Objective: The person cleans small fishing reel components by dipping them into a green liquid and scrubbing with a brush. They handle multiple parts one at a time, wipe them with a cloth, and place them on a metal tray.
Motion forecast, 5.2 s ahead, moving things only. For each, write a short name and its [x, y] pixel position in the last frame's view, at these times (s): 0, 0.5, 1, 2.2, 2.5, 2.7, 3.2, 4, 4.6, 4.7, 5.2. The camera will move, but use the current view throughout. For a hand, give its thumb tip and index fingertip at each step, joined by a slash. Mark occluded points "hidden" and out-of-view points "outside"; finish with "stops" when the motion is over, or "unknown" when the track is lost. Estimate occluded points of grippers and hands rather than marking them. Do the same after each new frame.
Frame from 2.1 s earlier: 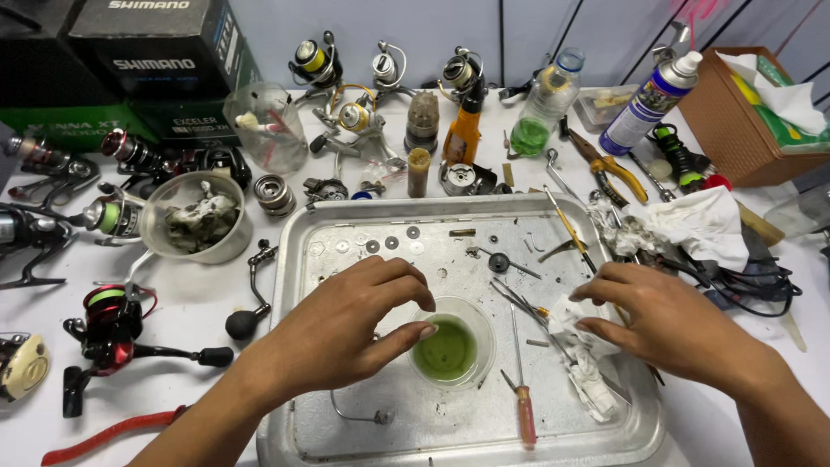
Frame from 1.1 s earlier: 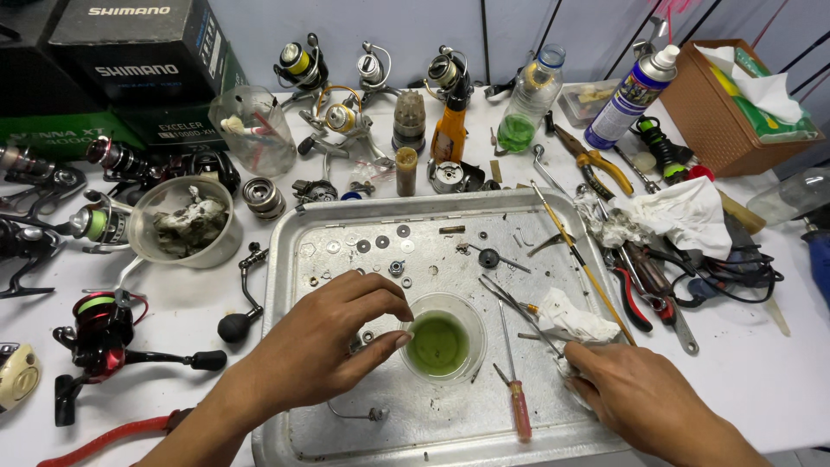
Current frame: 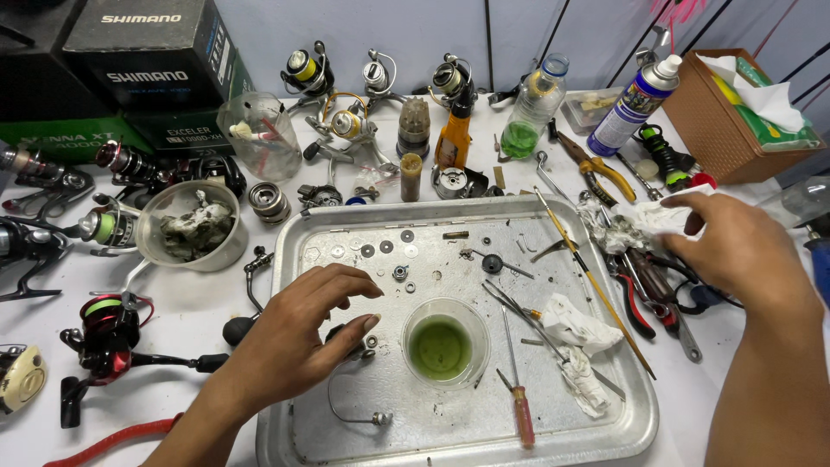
white tissue: [664, 218] [648, 205] [460, 234] [463, 272] [455, 261] [451, 254] [440, 195] [523, 239] [555, 256] [565, 275] [567, 294]
left hand: [374, 321]/[379, 297] [398, 304]/[402, 270] [437, 220]/[458, 215] [483, 239]/[487, 195] [472, 216]/[471, 217] [461, 201]/[461, 214] [492, 195]/[477, 146] [495, 200]/[479, 235] [431, 270]/[441, 228] [393, 277]/[401, 253] [331, 333]/[342, 307]
right hand: [657, 240]/[668, 208] [693, 194]/[692, 184] [489, 242]/[476, 174] [488, 232]/[496, 241] [478, 204]/[486, 239] [456, 224]/[460, 240] [480, 206]/[471, 172] [517, 264]/[528, 202] [578, 260]/[581, 251] [584, 279]/[590, 267] [544, 318]/[553, 288]

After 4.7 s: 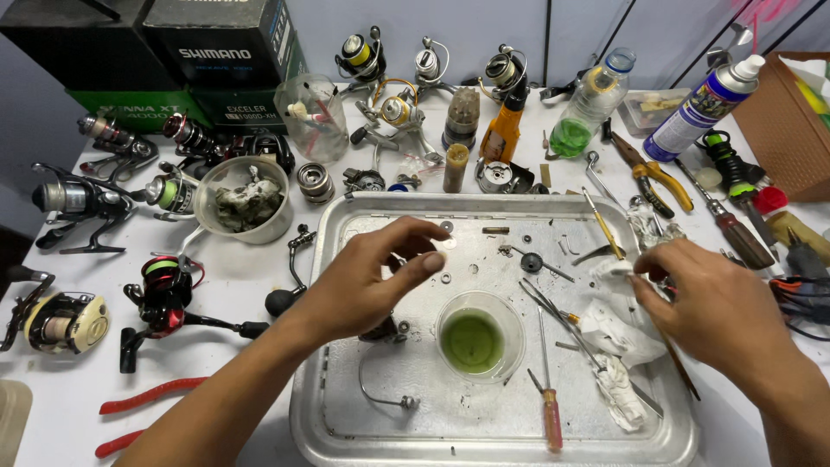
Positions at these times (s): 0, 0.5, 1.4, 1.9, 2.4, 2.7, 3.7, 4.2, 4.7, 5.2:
white tissue: [615, 279] [617, 298] [617, 298] [617, 298] [617, 298] [617, 298] [617, 298] hidden hidden hidden
red-handled screwdriver: [549, 393] [549, 393] [549, 393] [548, 395] [620, 434] [814, 362] [644, 286] [576, 322] [559, 323] [570, 310]
dark reel housing part: [379, 330] [379, 330] [380, 328] [378, 330] [374, 320] [370, 315] [447, 279] [434, 282] [430, 281] [432, 290]
left hand: [441, 262]/[449, 240] [369, 313]/[381, 288] [395, 313]/[394, 297] [393, 313]/[395, 308] [387, 307]/[389, 295] [381, 302]/[387, 286] [436, 265]/[443, 247] [423, 272]/[413, 261] stops
right hand: [633, 285]/[640, 273] [586, 321]/[599, 291] [578, 390]/[580, 372] [559, 415]/[550, 410] [618, 447]/[616, 430] [796, 356]/[814, 353] [638, 297]/[641, 269] [585, 336]/[577, 304] [565, 333]/[557, 313] [584, 329]/[572, 301]

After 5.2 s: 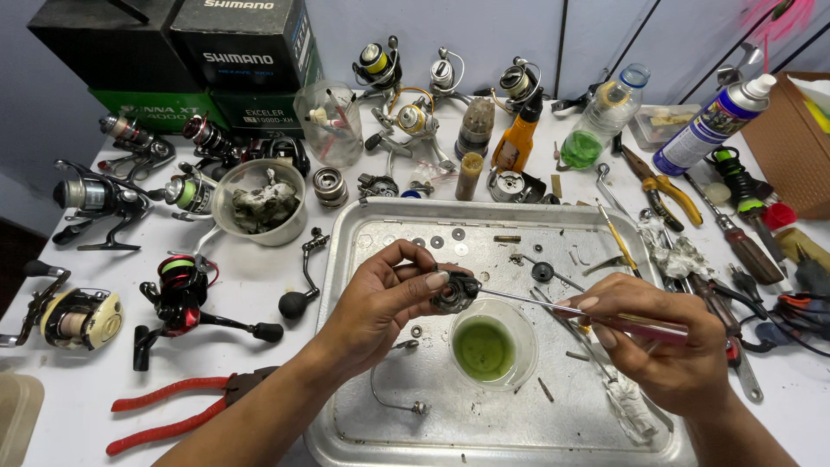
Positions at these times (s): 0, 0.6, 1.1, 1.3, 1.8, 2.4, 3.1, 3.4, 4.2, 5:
red-handled screwdriver: [590, 315] [589, 325] [588, 324] [585, 326] [572, 312] [586, 266] [325, 184] [293, 184] [286, 221] [305, 194]
dark reel housing part: [454, 292] [453, 304] [448, 299] [447, 299] [443, 299] [425, 282] hidden hidden hidden hidden
left hand: [438, 280]/[427, 268] [444, 287]/[433, 274] [440, 282]/[429, 271] [440, 284]/[430, 271] [439, 280]/[428, 269] [419, 263]/[415, 254] [230, 180]/[225, 183] [248, 211]/[237, 186] [248, 193]/[240, 198] [268, 198]/[249, 199]
right hand: [601, 334]/[589, 307] [595, 348]/[582, 324] [607, 350]/[582, 330] [603, 350]/[579, 334] [589, 334]/[566, 316] [610, 283]/[591, 260] [327, 194]/[311, 178] [300, 198]/[279, 183] [296, 239]/[285, 235] [282, 189]/[290, 188]

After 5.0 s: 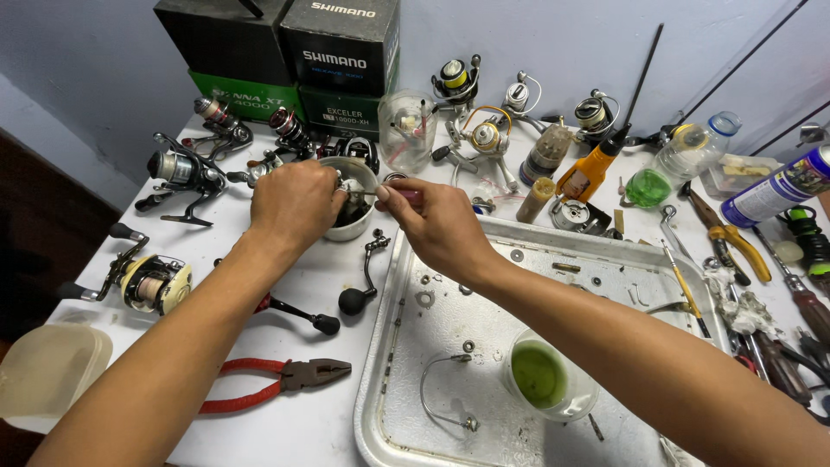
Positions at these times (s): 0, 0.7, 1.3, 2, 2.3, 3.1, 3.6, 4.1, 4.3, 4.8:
red-handled screwdriver: [389, 196] [568, 226] [611, 317] [618, 316] [619, 324] [606, 335] [614, 334] [605, 329] [576, 257] [388, 193]
dark reel housing part: hidden [343, 202] [466, 261] [486, 265] [488, 267] [489, 267] [491, 269] [484, 263] [400, 200] [385, 194]
left hand: [342, 194]/[324, 192] [346, 173]/[372, 174] [463, 235]/[492, 223] [477, 253]/[497, 224] [479, 250]/[495, 228] [484, 261]/[494, 233] [481, 259]/[496, 236] [472, 250]/[488, 228] [379, 178]/[403, 173] [320, 200]/[317, 166]
right hand: [375, 189]/[376, 188] [570, 231]/[544, 211] [617, 341]/[591, 317] [630, 343]/[607, 316] [634, 353]/[611, 323] [612, 360]/[591, 329] [617, 354]/[595, 325] [611, 344]/[582, 322] [589, 282]/[565, 256] [398, 201]/[391, 192]

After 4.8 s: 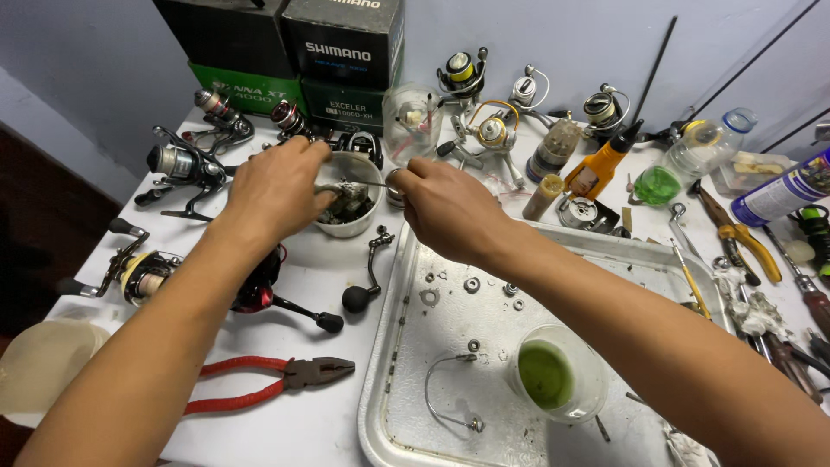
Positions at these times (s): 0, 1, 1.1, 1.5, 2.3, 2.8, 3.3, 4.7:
red-handled screwdriver: [396, 189] [645, 262] [697, 308] [663, 415] [652, 426] [644, 434] stops
dark reel housing part: [394, 191] [366, 179] [441, 217] [596, 336] [502, 322] [449, 291] [438, 287] [549, 332]
left hand: [324, 195]/[321, 161] [390, 187]/[374, 172] [461, 228]/[451, 230] [604, 350]/[614, 341] [521, 341]/[524, 323] [477, 304]/[475, 289] [471, 298]/[468, 285] [551, 311]/[579, 311]
right hand: [405, 198]/[398, 188] [650, 286]/[627, 248] [712, 338]/[691, 298] [681, 448]/[668, 403] [564, 388]/[574, 388] [545, 377]/[560, 389] [549, 382]/[565, 391] [688, 335]/[677, 319]

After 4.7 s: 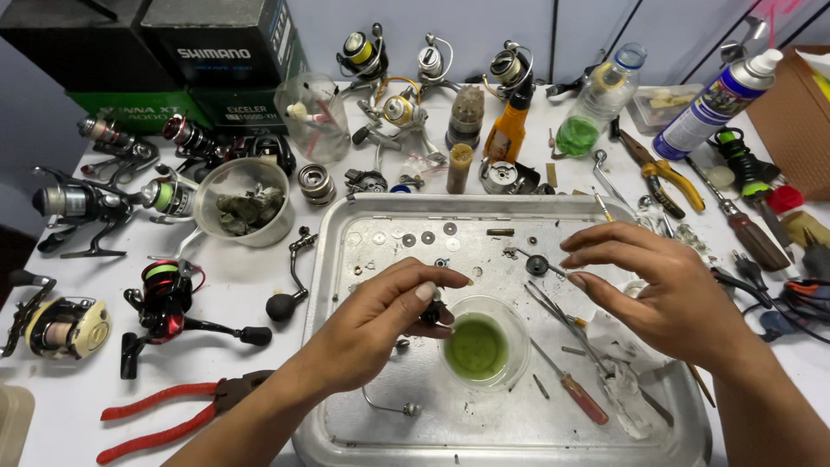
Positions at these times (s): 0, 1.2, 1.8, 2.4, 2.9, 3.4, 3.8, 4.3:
dark reel housing part: [432, 310] [485, 311] [489, 336] [492, 355] [489, 347] [488, 345] stops
thin yellow-handled brush: [608, 218] [608, 218] [608, 218] [608, 218] [608, 218] [608, 218] [651, 272] [664, 255]
left hand: [430, 289]/[464, 283] [506, 309]/[509, 306] [508, 329]/[499, 319] [495, 329]/[480, 332] [488, 341]/[493, 317] [464, 343]/[457, 333] [463, 348]/[465, 330] [466, 347]/[487, 330]
right hand: [574, 283]/[564, 270] [611, 272]/[605, 255] [617, 273]/[612, 259] [590, 301]/[581, 285] [606, 292]/[612, 285] [606, 339]/[615, 331] [616, 267]/[630, 255] [646, 260]/[653, 246]

